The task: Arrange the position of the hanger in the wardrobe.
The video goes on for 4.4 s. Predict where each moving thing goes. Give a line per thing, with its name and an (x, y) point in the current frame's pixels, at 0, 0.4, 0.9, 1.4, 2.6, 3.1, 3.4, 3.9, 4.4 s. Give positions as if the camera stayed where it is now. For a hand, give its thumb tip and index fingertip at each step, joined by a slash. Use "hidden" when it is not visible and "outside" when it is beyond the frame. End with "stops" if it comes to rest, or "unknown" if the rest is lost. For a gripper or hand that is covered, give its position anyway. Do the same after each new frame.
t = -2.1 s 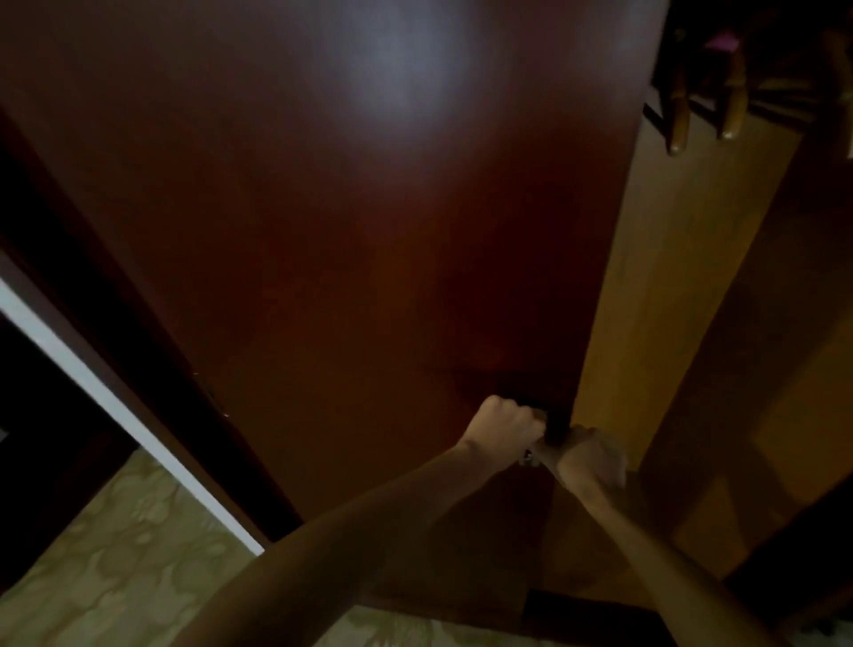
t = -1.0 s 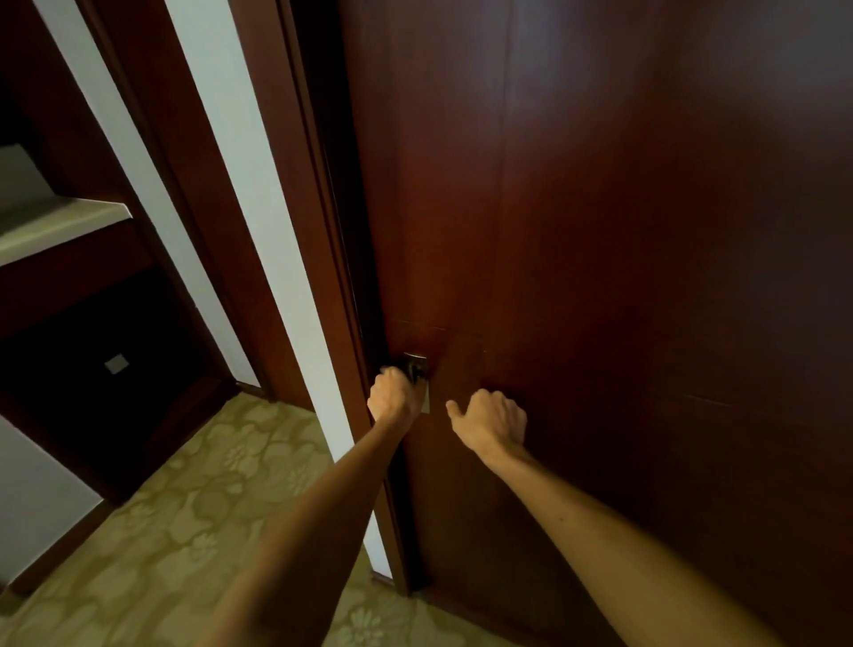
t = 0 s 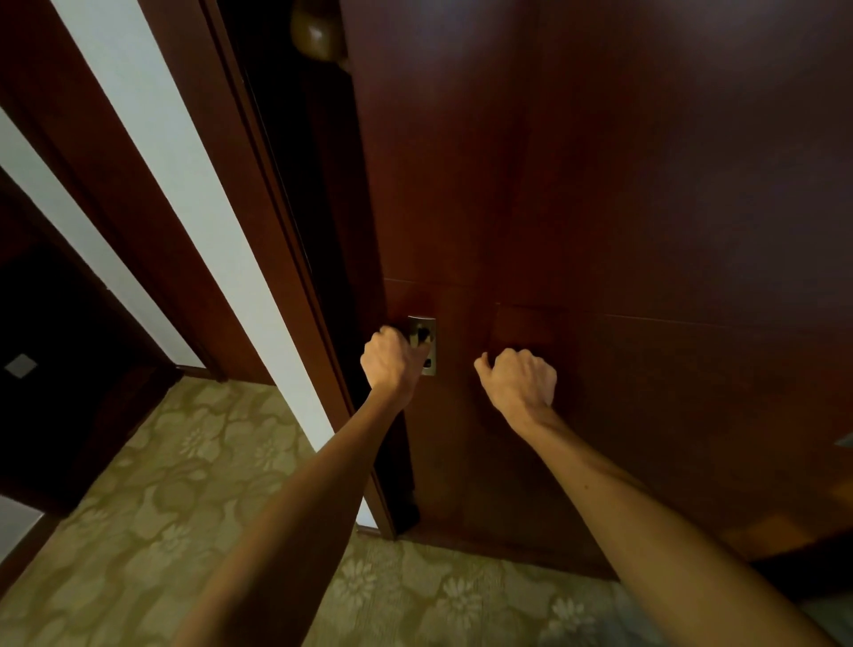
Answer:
dark red sliding wardrobe door (inner panel): (443, 260) (511, 267) (622, 272) (747, 279) outside outside stops
dark red sliding wardrobe door (outer panel): (680, 287) (732, 288) outside outside outside hidden hidden hidden hidden
left hand: (425, 340)/(397, 348) (471, 349)/(448, 354) (543, 355)/(517, 363) (618, 362)/(595, 370) (718, 377)/(692, 387) (639, 277)/(638, 277) (695, 77)/(684, 105) outside outside
right hand: (481, 351)/(497, 385) (529, 357)/(545, 393) (605, 366)/(627, 407) (683, 376)/(707, 418) (729, 382)/(755, 423) (672, 304)/(689, 346) (728, 100)/(718, 132) outside outside

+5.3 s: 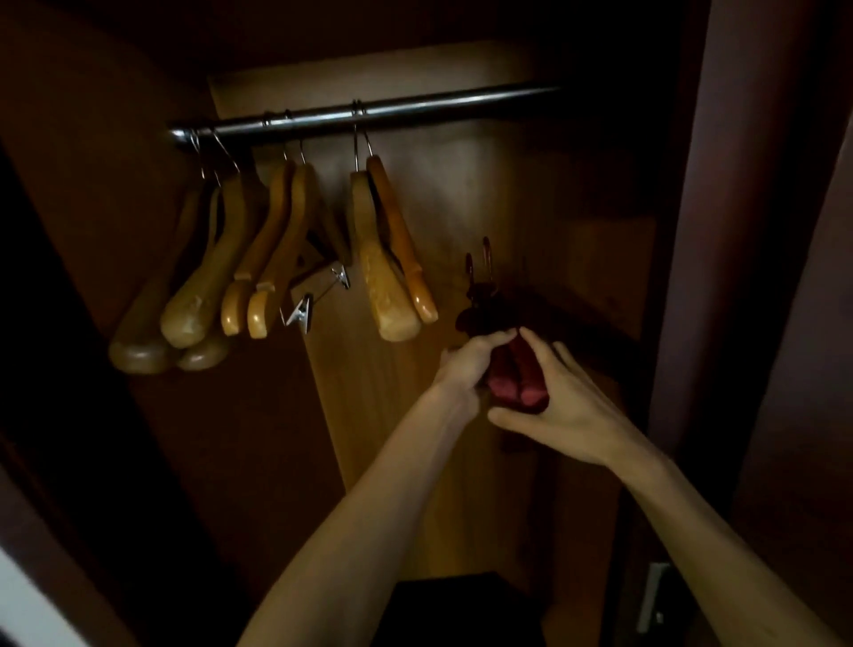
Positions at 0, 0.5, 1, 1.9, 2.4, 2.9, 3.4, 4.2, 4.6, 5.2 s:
red satin padded hanger: (496, 354) (428, 486) (411, 510) (551, 433) (493, 228) (461, 172) (464, 187) (456, 177) stops
red satin padded hanger: (520, 354) (416, 464) (427, 477) (603, 435) (549, 261) (508, 170) (506, 191) (534, 172) stops
wide pale wooden hanger: (377, 260) (377, 260) (377, 260) (377, 260) (377, 260) (377, 260) (377, 260) (338, 259) (376, 253) (390, 238)
slim reddish-orange wooden hanger: (401, 240) (401, 240) (401, 240) (401, 240) (401, 240) (401, 240) (401, 240) (369, 218) (388, 211) (385, 228)
left hand: (521, 328)/(499, 341) (400, 492)/(406, 487) (377, 487)/(387, 457) (567, 394)/(552, 418) (511, 194)/(492, 215) (468, 139)/(463, 161) (463, 168)/(459, 182) (358, 178)/(331, 208) (413, 182)/(391, 227) (393, 192)/(383, 215)
right hand: (490, 416)/(518, 323) (493, 467)/(489, 389) (488, 523)/(495, 492) (557, 418)/(550, 389) (510, 222)/(499, 237) (471, 141)/(474, 156) (482, 166)/(486, 177) (333, 240)/(371, 222) (357, 277)/(405, 197) (368, 250)/(390, 213)

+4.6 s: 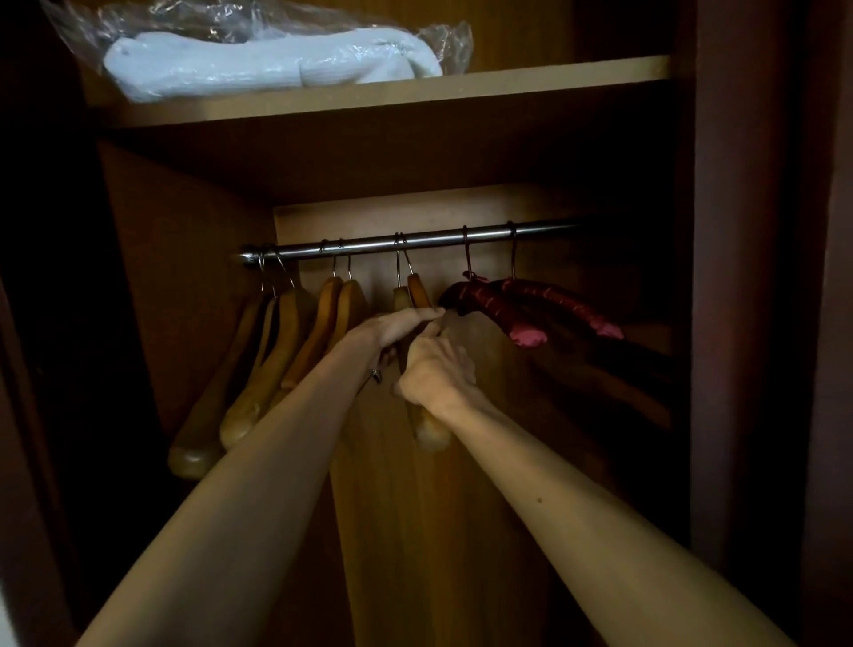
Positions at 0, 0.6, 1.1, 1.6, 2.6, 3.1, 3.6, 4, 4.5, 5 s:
wide pale wooden hanger: (414, 367) (424, 350) (431, 373) (448, 553) (454, 594) (471, 581) outside (520, 486) (460, 363) (456, 349)
slim reddish-orange wooden hanger: (424, 327) (418, 340) (423, 359) (463, 519) (442, 607) (454, 604) outside (443, 472) (420, 361) (415, 342)
left hand: (448, 305)/(424, 339) (426, 308)/(415, 325) (408, 347)/(409, 352) (472, 473)/(467, 496) outside/(399, 646) (482, 607)/outside (475, 598)/(473, 601) (449, 428)/(429, 418) (420, 316)/(410, 321) (417, 298)/(411, 301)
right hand: (395, 387)/(440, 316) (405, 362)/(425, 329) (408, 383)/(431, 352) (426, 564)/(457, 489) outside/(482, 631) outside outside/(503, 607) (468, 472)/(480, 434) (424, 338)/(440, 327) (425, 320)/(439, 322)

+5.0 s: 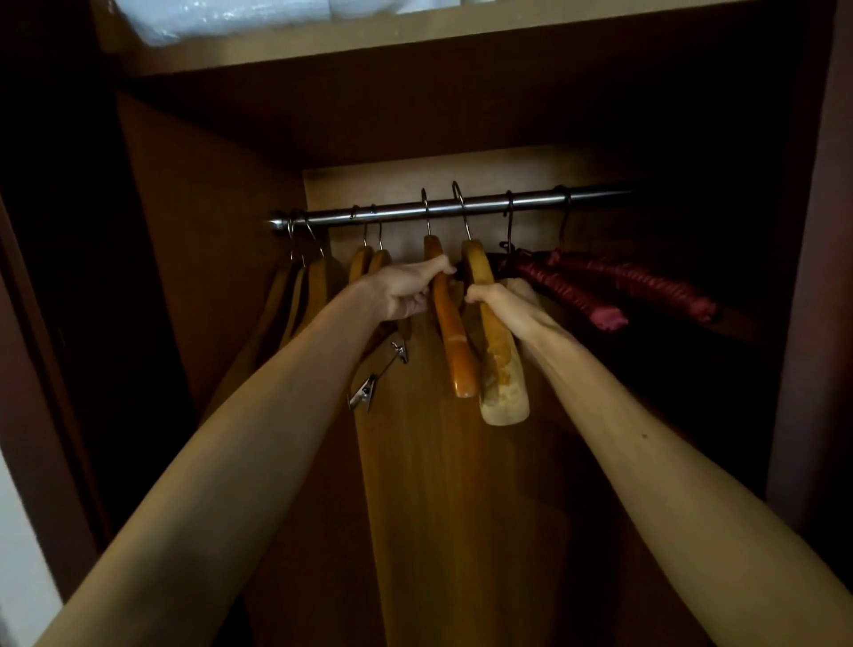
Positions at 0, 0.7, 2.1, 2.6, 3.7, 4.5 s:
wide pale wooden hanger: (492, 327) (485, 347) (470, 362) stops
slim reddish-orange wooden hanger: (448, 317) (440, 340) stops
wooden hanger with metal clips: (378, 273) (378, 273) (394, 343) (412, 530) (496, 646) outside
slim honey-colored wooden hanger: (359, 267) (359, 267) (383, 351) (396, 531) (493, 608) outside
left hand: (453, 271)/(446, 275) (436, 268)/(420, 285) (415, 313)/(394, 314) (432, 516)/(423, 520) outside/(437, 623) outside
right hand: (461, 296)/(475, 298) (458, 317)/(489, 304) (356, 360)/(357, 355) (369, 642)/(418, 540) outside (475, 607)/outside

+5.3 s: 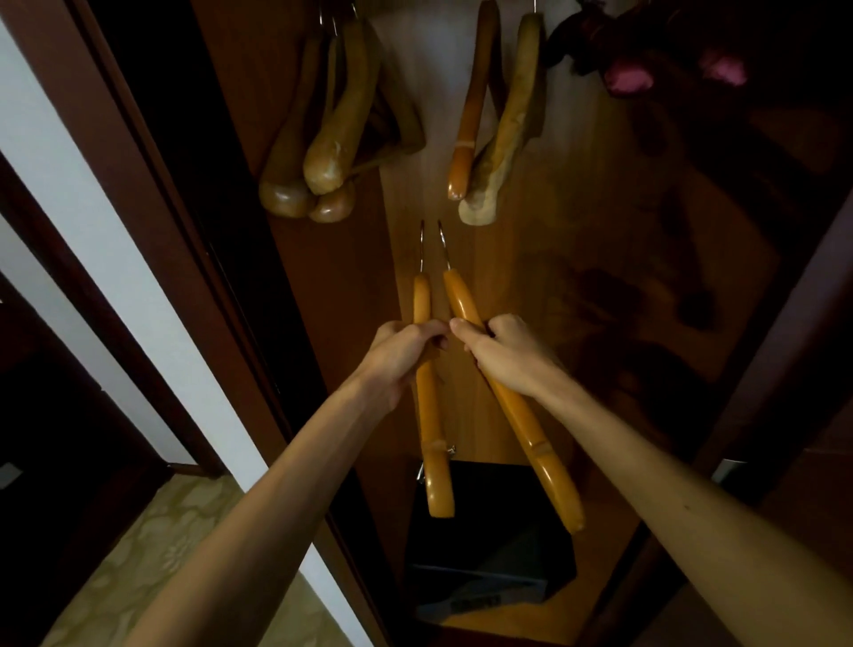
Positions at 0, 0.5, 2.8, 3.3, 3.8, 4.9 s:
wooden hanger with metal clips: (428, 387) (401, 312) (408, 83) (415, 89) (428, 115) (417, 150)
slim honey-colored wooden hanger: (504, 387) (449, 305) (457, 122) (463, 110) (469, 124) (491, 189)
left hand: (452, 327)/(443, 334) (419, 258)/(417, 268) (428, 27)/(431, 37) (432, 27)/(438, 39) (429, 39)/(433, 66) (507, 180)/(494, 194)
right hand: (453, 318)/(464, 358) (408, 220)/(409, 265) (418, 28)/(427, 68) (425, 40)/(444, 54) (434, 55)/(441, 84) (489, 256)/(506, 217)

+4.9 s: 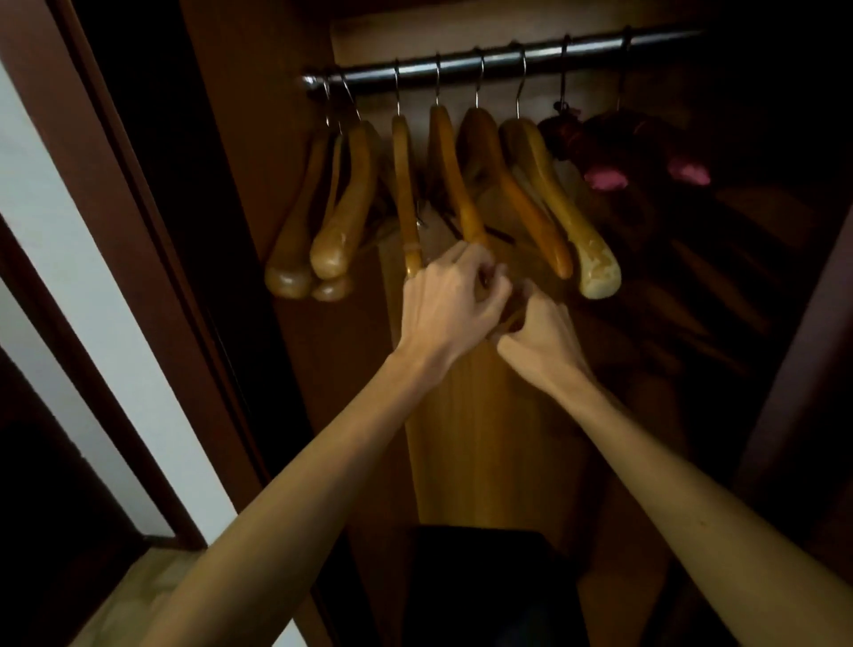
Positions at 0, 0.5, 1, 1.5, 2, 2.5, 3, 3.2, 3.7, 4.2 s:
dark red sliding wardrobe door (inner panel): (806, 374) (806, 374) (797, 426) (795, 448) (728, 459) (651, 470) (561, 503) (535, 507) (484, 508) (458, 508)
left hand: (500, 263)/(488, 275) (646, 475)/(638, 476) (717, 533)/(688, 520) (686, 521)/(664, 515) (606, 514)/(590, 514) (507, 511)/(500, 515) (417, 518)/(416, 532) (389, 519)/(396, 530) (351, 527)/(343, 551) (359, 510)/(351, 508)
right hand: (485, 330)/(499, 292) (632, 524)/(643, 540) (703, 572)/(727, 575) (696, 571)/(718, 573) (626, 566)/(649, 572) (527, 570)/(547, 563) (446, 564)/(467, 568) (423, 563)/(442, 565) (372, 563)/(388, 555) (352, 556)/(361, 551)

